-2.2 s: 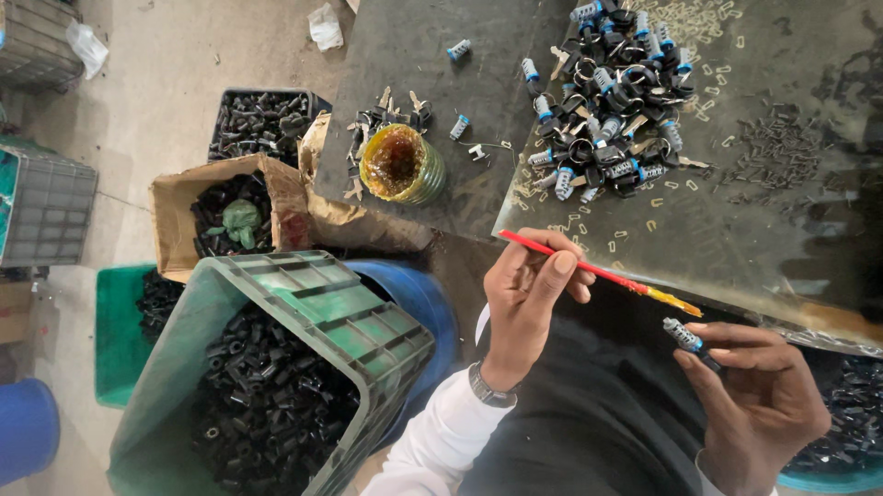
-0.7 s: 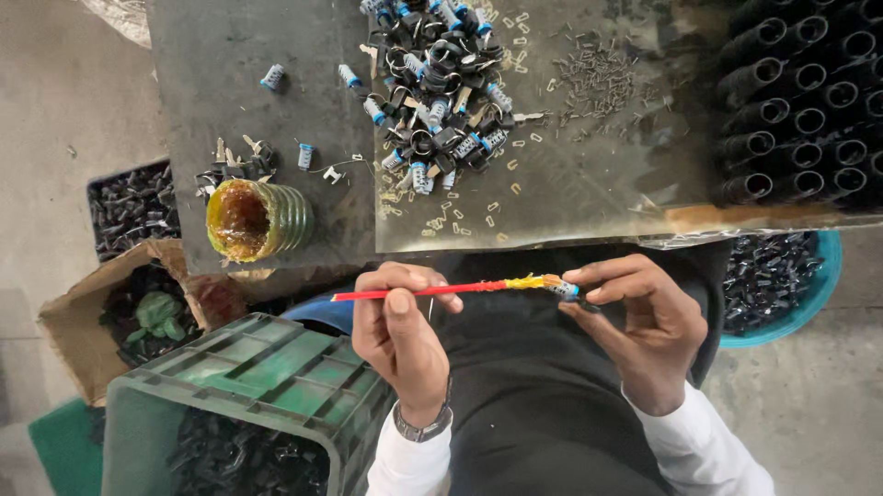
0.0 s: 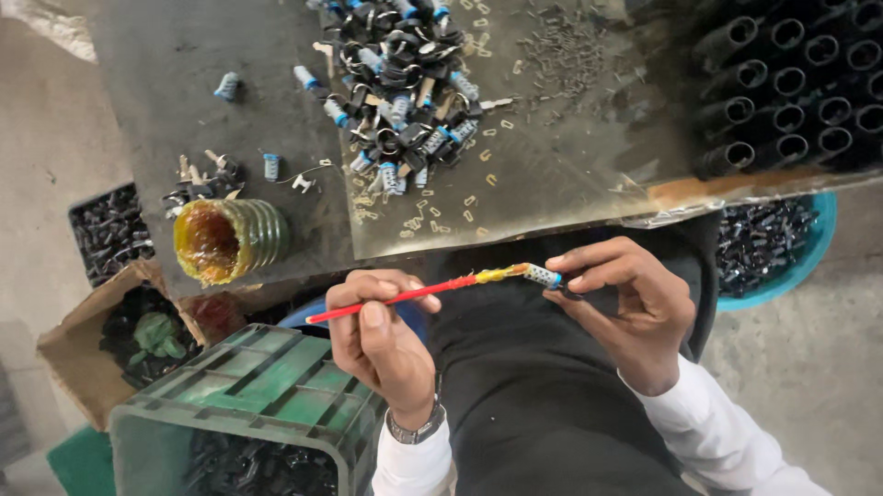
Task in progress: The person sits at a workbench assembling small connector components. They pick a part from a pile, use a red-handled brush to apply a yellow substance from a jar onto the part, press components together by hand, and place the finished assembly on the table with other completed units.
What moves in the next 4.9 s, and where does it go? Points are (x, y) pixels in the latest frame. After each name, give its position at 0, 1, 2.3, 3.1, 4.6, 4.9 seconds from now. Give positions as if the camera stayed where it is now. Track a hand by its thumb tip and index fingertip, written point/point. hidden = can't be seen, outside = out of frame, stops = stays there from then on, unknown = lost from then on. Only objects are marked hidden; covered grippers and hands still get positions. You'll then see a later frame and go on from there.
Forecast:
red-handled brush: (418, 293) (102, 293) stops
grey and blue lock cylinder with key: hidden hidden (603, 277) (563, 241) (573, 159) (577, 211)
left hand: (376, 300)/(388, 288) (145, 372)/(74, 399) (558, 162)/(558, 117) (508, 233)/(504, 224) (446, 215)/(458, 235) (478, 234)/(482, 243)

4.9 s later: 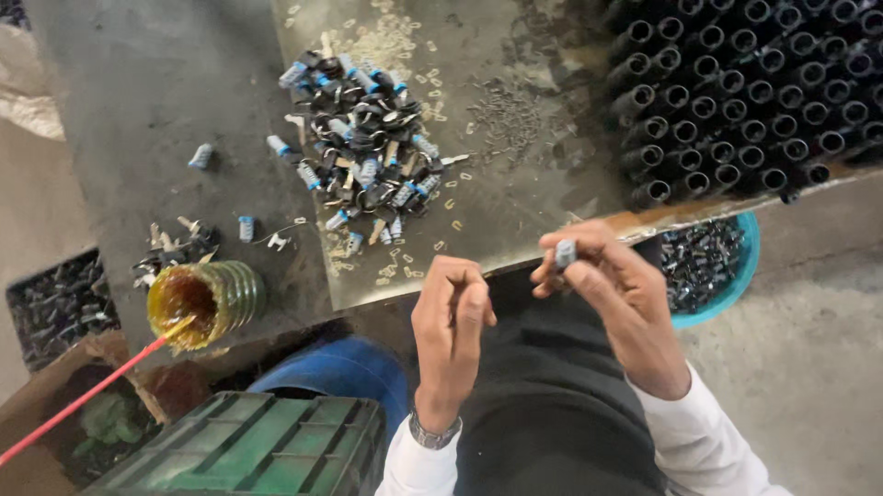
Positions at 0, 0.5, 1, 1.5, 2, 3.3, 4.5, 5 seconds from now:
red-handled brush: (91, 395) (91, 395) (91, 395) (91, 395) (91, 395) (256, 339) (368, 297) (95, 378)
grey and blue lock cylinder with key: (564, 255) (543, 280) (535, 278) (520, 271) (504, 307) (482, 303) (543, 277) hidden
left hand: (478, 283)/(482, 292) (521, 289)/(516, 276) (517, 283)/(509, 275) (504, 280)/(497, 271) (499, 309)/(495, 294) (189, 371)/(221, 350) (300, 319)/(322, 305) (92, 395)/(84, 420)
right hand: (579, 266)/(555, 250) (559, 295)/(541, 276) (547, 296)/(539, 278) (529, 289)/(523, 269) (521, 317)/(511, 305) (503, 306)/(493, 305) (568, 283)/(556, 277) (678, 238)/(674, 234)

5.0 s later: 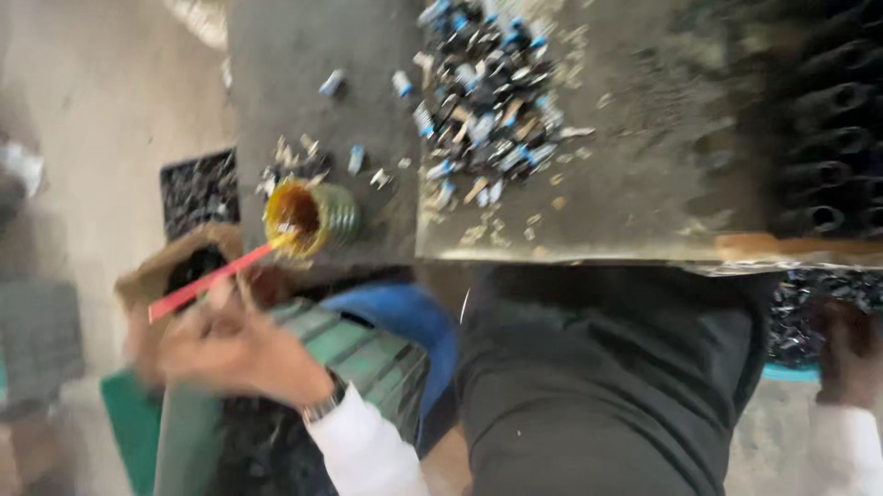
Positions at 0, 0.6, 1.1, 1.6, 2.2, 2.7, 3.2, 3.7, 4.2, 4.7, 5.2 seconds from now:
grey and blue lock cylinder with key: hidden hidden (473, 150) (579, 311) (568, 288) (584, 295) (595, 302) (611, 314) (601, 326) (613, 341) (662, 361)
left hand: (216, 288)/(207, 306) (517, 186)/(510, 138) (470, 165)/(459, 145) (545, 294)/(540, 275) (562, 288)/(557, 265) (578, 296)/(580, 282) (578, 301)/(584, 281) (593, 316)/(609, 300) (582, 326)/(601, 311) (601, 346)/(622, 322) (538, 241)/(544, 224)
right hand: (816, 291)/(811, 285) (743, 328)/(765, 307) (711, 333)/(729, 320) (620, 360)/(632, 304) (611, 328)/(623, 306) (612, 350)/(633, 339) (629, 353)/(610, 311) (634, 344)/(626, 329) (622, 357)/(630, 341) (628, 362)/(615, 346) (667, 372)/(649, 358)

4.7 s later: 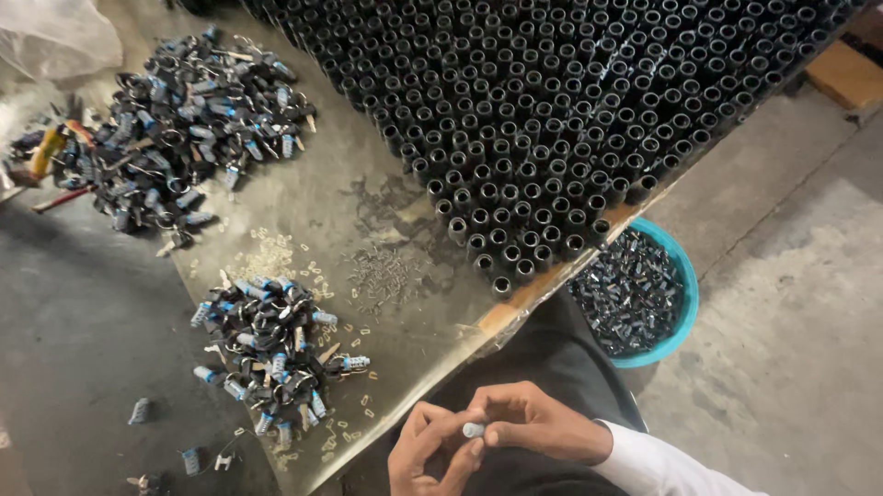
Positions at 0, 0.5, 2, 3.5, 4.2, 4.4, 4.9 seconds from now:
grey and blue lock cylinder with key: (475, 430) (516, 416) (485, 402) (439, 424) (441, 435) (441, 434) (443, 426)
left hand: (478, 440)/(473, 410) (354, 405)/(348, 391) (418, 407)/(408, 403) (432, 422)/(423, 419) (431, 428)/(423, 425) stops
right hand: (484, 439)/(475, 433) (522, 421)/(510, 421) (496, 401)/(488, 405) (445, 436)/(445, 428) (450, 448)/(450, 440) (450, 446)/(451, 437) (454, 440)/(451, 428)

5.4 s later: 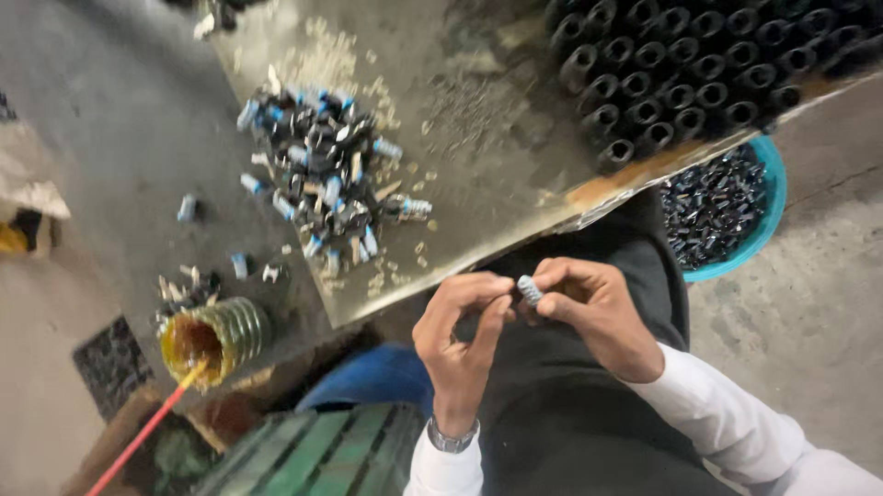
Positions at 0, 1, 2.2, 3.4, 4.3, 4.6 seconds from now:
red-handled brush: (143, 434) (143, 434) hidden (328, 282) (393, 258) (396, 267)
grey and blue lock cylinder with key: (530, 291) (535, 287) (532, 232) (504, 253) (529, 213) (533, 219)
left hand: (501, 298)/(497, 289) (524, 297)/(514, 291) (166, 283)/(152, 292) (296, 281)/(305, 266) (370, 264)/(377, 253) (373, 274)/(378, 264)
right hand: (539, 304)/(535, 297) (541, 308)/(545, 291) (546, 246)/(542, 230) (517, 260)/(503, 255) (546, 232)/(536, 216) (548, 236)/(536, 223)

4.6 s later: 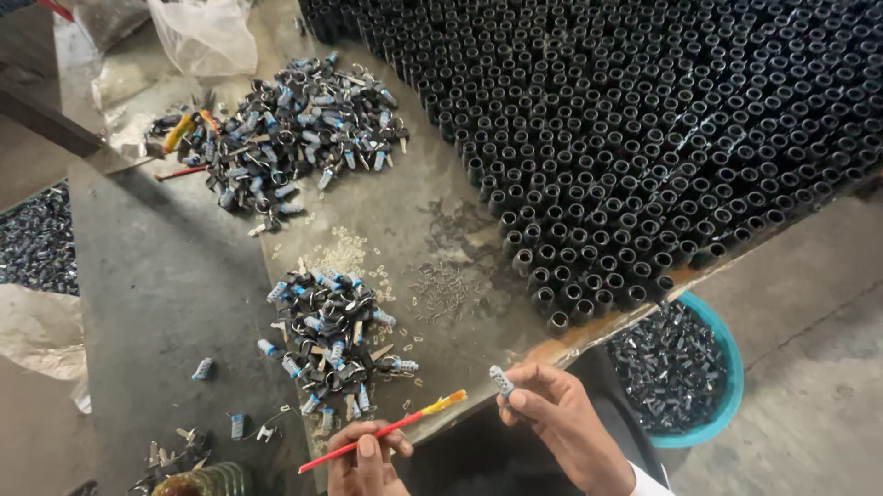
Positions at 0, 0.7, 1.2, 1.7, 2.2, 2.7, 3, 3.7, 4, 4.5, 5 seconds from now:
red-handled brush: (384, 431) (417, 436) (371, 455) outside outside stops
grey and blue lock cylinder with key: (502, 382) (510, 413) (515, 419) (601, 387) hidden hidden hidden hidden hidden hidden hidden
grey and blue lock cylinder with key: (403, 365) (403, 365) (403, 365) (403, 365) (403, 365) (457, 405) (502, 425) (520, 412) (519, 410) (514, 412) (511, 407)
left hand: (361, 440)/(366, 430) (389, 453)/(400, 440) (345, 483)/(356, 469) outside (389, 400)/(379, 378) (460, 409)/(442, 391) (424, 366)/(418, 347) (430, 364)/(413, 332) (451, 385)/(428, 353) (464, 420)/(449, 396) (450, 423)/(443, 412)
right hand: (516, 396)/(505, 386) (522, 425)/(516, 409) (532, 431)/(526, 414) (608, 401)/(602, 393) (638, 349)/(640, 342) (517, 455)/(517, 408) (496, 439)/(485, 441) (518, 423)/(508, 432) (519, 422)/(511, 439) (515, 422)/(510, 446) (519, 401)/(507, 437)

